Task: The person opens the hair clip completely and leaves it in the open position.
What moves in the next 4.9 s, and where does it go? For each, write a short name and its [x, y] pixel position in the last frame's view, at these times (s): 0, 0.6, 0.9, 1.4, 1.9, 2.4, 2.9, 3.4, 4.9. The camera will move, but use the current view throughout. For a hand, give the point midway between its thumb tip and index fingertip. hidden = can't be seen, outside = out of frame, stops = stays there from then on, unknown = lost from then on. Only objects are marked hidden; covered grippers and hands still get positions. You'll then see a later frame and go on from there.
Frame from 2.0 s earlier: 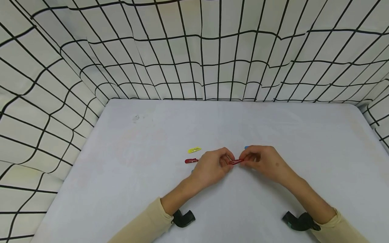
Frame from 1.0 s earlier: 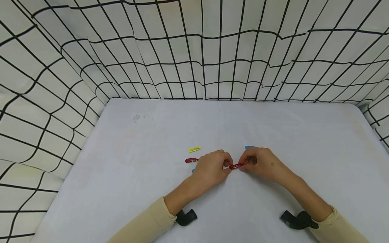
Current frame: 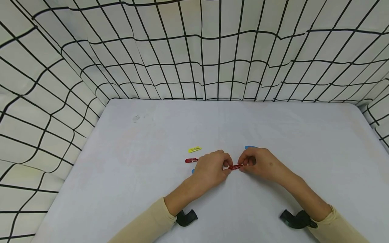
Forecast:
left hand: [223, 168] [223, 164] [224, 161] [225, 157] [225, 154] [226, 153] [228, 150] [231, 149] [232, 147]
right hand: [232, 168] [236, 161] [239, 155] [248, 142] [256, 138] [256, 140] [248, 146] [247, 151] [241, 150]

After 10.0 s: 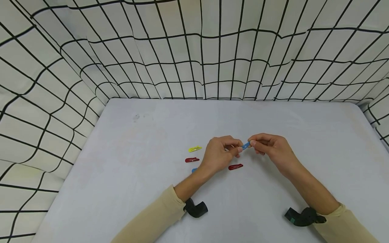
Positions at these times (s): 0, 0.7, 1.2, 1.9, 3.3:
blue hair clip: [246, 145] [246, 143] [248, 143] [250, 145] [249, 155]
left hand: [235, 149] [233, 147] [235, 145] [237, 145] [239, 156]
right hand: [241, 142] [242, 140] [245, 140] [246, 147] [248, 155]

